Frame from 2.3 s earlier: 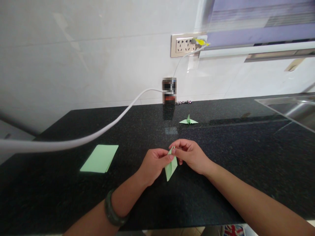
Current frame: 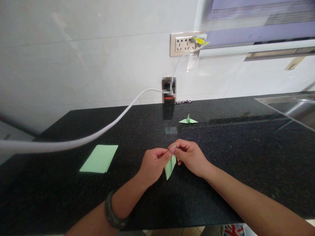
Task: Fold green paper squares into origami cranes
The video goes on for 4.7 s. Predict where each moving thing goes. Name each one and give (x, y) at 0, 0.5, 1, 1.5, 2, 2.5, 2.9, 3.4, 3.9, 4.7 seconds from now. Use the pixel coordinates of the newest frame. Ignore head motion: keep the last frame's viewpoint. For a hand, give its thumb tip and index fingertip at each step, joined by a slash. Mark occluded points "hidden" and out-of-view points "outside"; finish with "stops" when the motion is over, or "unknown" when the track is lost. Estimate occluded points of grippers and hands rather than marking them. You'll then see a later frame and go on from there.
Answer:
partly folded green origami paper: (170, 164) (171, 164) (172, 159) (166, 138) (167, 142) (168, 142) (166, 143) (167, 145) (167, 147) (172, 152)
left hand: (172, 152)/(174, 158) (172, 152)/(176, 158) (172, 152)/(176, 155) (145, 134)/(160, 133) (165, 145)/(169, 147) (171, 150)/(171, 147) (169, 149)/(170, 150) (172, 151)/(173, 152) (172, 152)/(174, 153) (175, 157)/(175, 164)
right hand: (170, 149)/(170, 152) (172, 148)/(170, 153) (174, 143)/(175, 147) (175, 143)/(176, 144) (166, 158)/(170, 163) (171, 149)/(174, 144) (170, 153)/(169, 152) (175, 150)/(169, 147) (176, 153)/(168, 151) (171, 153)/(168, 154)

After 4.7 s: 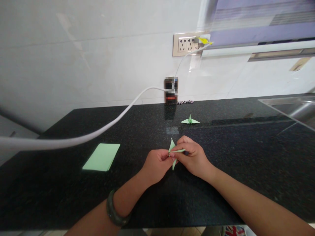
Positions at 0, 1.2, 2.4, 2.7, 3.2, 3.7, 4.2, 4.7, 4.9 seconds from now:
partly folded green origami paper: (174, 152) (173, 153) (172, 158) (172, 159) (173, 159) (175, 162) stops
left hand: (177, 157)/(177, 164) (177, 155)/(171, 142) (172, 150)/(176, 151) (173, 149)/(176, 150) (174, 150)/(179, 152) (177, 155)/(180, 154) (178, 159)/(179, 156) (176, 156)/(178, 155) (178, 158)/(178, 158)
right hand: (173, 153)/(170, 154) (175, 147)/(175, 150) (176, 149)/(171, 149) (175, 148)/(173, 151) (175, 148)/(172, 150) (175, 148)/(173, 152) (174, 149)/(173, 153) (171, 156)/(171, 154) (171, 154)/(172, 156)

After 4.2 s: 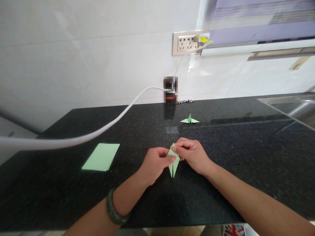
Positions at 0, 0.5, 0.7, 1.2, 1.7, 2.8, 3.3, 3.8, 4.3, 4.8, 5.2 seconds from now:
partly folded green origami paper: (173, 161) (172, 160) (174, 162) (175, 165) (172, 158) (170, 161) (168, 151) (169, 156) (170, 159) (172, 158) (167, 152)
left hand: (177, 158)/(179, 156) (176, 155)/(178, 155) (177, 157)/(178, 157) (179, 162)/(179, 163) (175, 154)/(174, 155) (167, 146)/(168, 147) (167, 147)/(159, 131) (168, 148)/(171, 147) (168, 147)/(169, 156) (169, 148)/(169, 157) (163, 144)/(165, 149)
right hand: (174, 148)/(173, 153) (171, 155)/(171, 154) (171, 153)/(172, 156) (183, 135)/(181, 138) (173, 150)/(174, 153) (172, 155)/(173, 159) (171, 153)/(173, 156) (169, 154)/(172, 158) (169, 155)/(170, 160) (166, 161)/(171, 165) (167, 158)/(171, 164)

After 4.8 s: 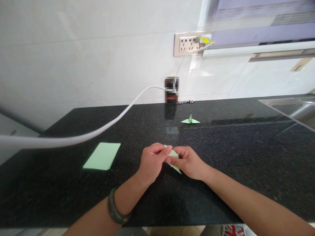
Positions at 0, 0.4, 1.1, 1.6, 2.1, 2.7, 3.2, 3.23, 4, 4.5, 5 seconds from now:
partly folded green origami paper: (173, 158) (168, 152) (170, 151) (167, 144) (170, 142) (173, 149) (171, 149) (171, 149) (166, 145) (166, 148) (167, 148)
left hand: (170, 148)/(170, 157) (165, 144)/(166, 149) (168, 146)/(168, 153) (161, 142)/(162, 144) (163, 144)/(163, 146) (168, 147)/(169, 149) (164, 149)/(163, 157) (164, 148)/(163, 156) (167, 144)/(167, 145) (171, 149)/(172, 148) (171, 150)/(172, 150)
right hand: (167, 161)/(172, 165) (168, 158)/(171, 164) (168, 158)/(170, 162) (175, 146)/(177, 153) (178, 146)/(175, 137) (177, 146)/(173, 142) (177, 145)/(175, 147) (177, 144)/(175, 146) (176, 144)/(177, 146) (174, 150)/(175, 149) (174, 150)/(174, 149)

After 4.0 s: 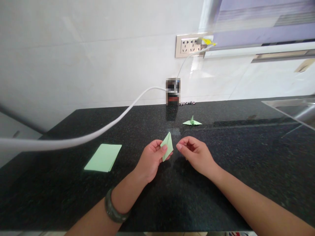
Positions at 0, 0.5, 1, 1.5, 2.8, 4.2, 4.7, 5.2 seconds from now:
partly folded green origami paper: (167, 146) (168, 149) (169, 150) (170, 149) (169, 152) stops
left hand: (168, 146)/(168, 146) (172, 151)/(174, 150) (173, 151)/(174, 152) (173, 151)/(175, 152) (173, 150)/(175, 155) (172, 149)/(173, 152) stops
right hand: (178, 146)/(179, 148) (176, 151)/(177, 150) (176, 151)/(176, 151) (177, 151)/(178, 153) (174, 151)/(176, 150) (175, 153)/(175, 147) (177, 152)/(172, 150) (177, 157)/(171, 154)

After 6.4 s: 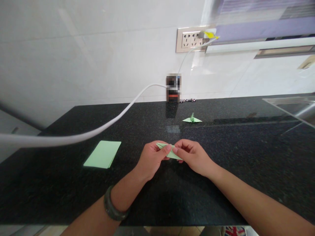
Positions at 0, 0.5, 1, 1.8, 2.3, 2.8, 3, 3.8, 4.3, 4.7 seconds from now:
partly folded green origami paper: (171, 152) (171, 151) (170, 152) (170, 153) (168, 151) (168, 145) (169, 146) (173, 140) (175, 141) (176, 141)
left hand: (172, 146)/(172, 148) (172, 147)/(172, 149) (170, 145)/(171, 150) (170, 146)/(170, 150) (169, 144)/(170, 147) (169, 143)/(171, 141) (169, 144)/(167, 138) (170, 150)/(175, 141) (173, 150)/(176, 146) (171, 150)/(175, 145)

